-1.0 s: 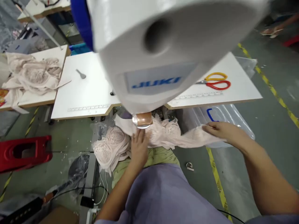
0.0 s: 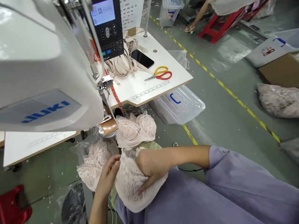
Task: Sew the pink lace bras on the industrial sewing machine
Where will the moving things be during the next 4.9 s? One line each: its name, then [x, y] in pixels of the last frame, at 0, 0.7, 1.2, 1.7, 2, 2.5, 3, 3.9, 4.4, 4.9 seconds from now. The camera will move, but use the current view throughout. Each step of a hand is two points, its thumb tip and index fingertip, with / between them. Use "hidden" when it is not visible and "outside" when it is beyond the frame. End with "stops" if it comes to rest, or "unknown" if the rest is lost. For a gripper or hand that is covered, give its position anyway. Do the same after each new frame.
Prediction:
pink lace bra: [135, 180] [125, 156] [109, 135] [112, 138] [116, 134] [122, 130] [138, 163] [146, 162] [143, 158] [143, 152]
left hand: [118, 162]/[121, 166] [127, 145]/[119, 161] [97, 130]/[92, 145] [95, 133]/[90, 146] [94, 132]/[89, 145] [93, 136]/[90, 133] [142, 181]/[134, 166] [136, 169]/[128, 171] [124, 171]/[125, 166] [78, 180]/[83, 166]
right hand: [136, 197]/[148, 177] [130, 151]/[125, 141] [107, 125]/[120, 125] [121, 133]/[114, 126] [133, 141]/[131, 144] [142, 128]/[143, 134] [145, 167]/[143, 171] [153, 109]/[146, 71] unknown

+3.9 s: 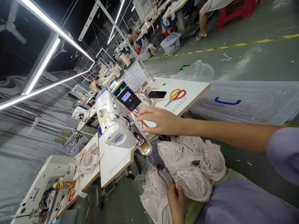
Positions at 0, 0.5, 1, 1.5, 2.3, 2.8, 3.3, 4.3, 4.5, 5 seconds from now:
pink lace bra: [194, 179] [192, 177] [191, 174] stops
thread snips on red cord: hidden hidden hidden hidden hidden hidden hidden [199, 125] [223, 121] [162, 153]
left hand: [183, 184]/[181, 191] [171, 185]/[177, 187] [134, 166]/[135, 160] [116, 117]/[116, 118] [119, 121]/[119, 124] [119, 116]/[114, 124] [163, 160]/[165, 164] [147, 154]/[147, 151] [147, 152]/[147, 150] [147, 151]/[147, 151]
right hand: [144, 131]/[138, 123] [123, 121]/[124, 122] [128, 115]/[125, 119] [126, 103]/[127, 108] [123, 116]/[121, 119] [121, 117]/[122, 120] [136, 131]/[141, 138] [188, 115]/[188, 115] [208, 114]/[205, 116] [157, 145]/[157, 155]

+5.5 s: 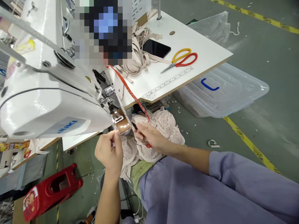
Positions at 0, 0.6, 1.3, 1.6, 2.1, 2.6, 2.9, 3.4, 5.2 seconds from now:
thread snips on red cord: [139, 133] [144, 130] [123, 121] [143, 135] [143, 136] [147, 128] hidden hidden hidden
left hand: [116, 134]/[118, 135] [110, 126]/[111, 134] [111, 124]/[112, 132] [129, 139]/[130, 133] [122, 129]/[123, 133] [121, 129]/[124, 137] [115, 123]/[118, 136] [116, 122]/[120, 135] [139, 152]/[140, 155]
right hand: [137, 124]/[134, 133] [136, 132]/[139, 134] [116, 121]/[113, 119] [139, 142]/[145, 144] [139, 125]/[138, 138] [140, 119]/[139, 125] [169, 115]/[171, 108] [166, 119]/[166, 113] [144, 126]/[141, 116]

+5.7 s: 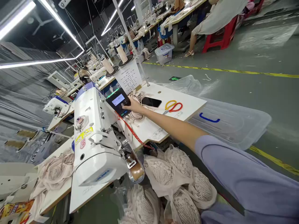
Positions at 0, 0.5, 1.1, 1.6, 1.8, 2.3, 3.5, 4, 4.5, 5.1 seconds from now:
pink lace bra: [174, 211] [172, 212] [142, 186] [143, 184] [144, 183] [144, 180] [137, 181] [137, 180] [140, 180] [145, 172]
right hand: [122, 108]/[124, 100] [134, 138]/[132, 128] [139, 171]/[149, 173] unknown

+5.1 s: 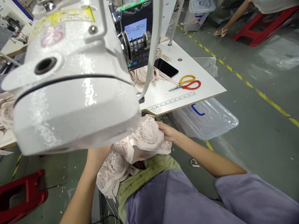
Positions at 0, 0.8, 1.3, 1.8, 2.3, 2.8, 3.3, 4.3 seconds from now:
pink lace bra: [140, 138] [137, 160] [137, 153] [137, 147] [141, 149] [151, 148] [160, 138] [167, 143]
pink lace bra: [111, 173] [111, 173] [111, 173] [111, 173] [111, 173] [111, 173] [111, 173] [147, 158]
left hand: [112, 134]/[110, 137] [123, 143]/[121, 152] unknown
right hand: [151, 126]/[146, 126] [134, 141]/[147, 145] unknown

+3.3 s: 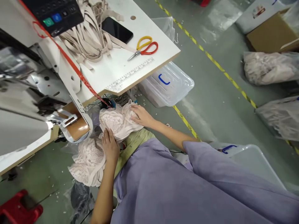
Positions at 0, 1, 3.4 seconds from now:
pink lace bra: [89, 162] [91, 158] [119, 139]
left hand: [113, 140]/[110, 130] [94, 156]/[86, 152] [58, 140]/[48, 160]
right hand: [132, 117]/[131, 109] [142, 108]/[142, 105] [74, 129]/[82, 122]

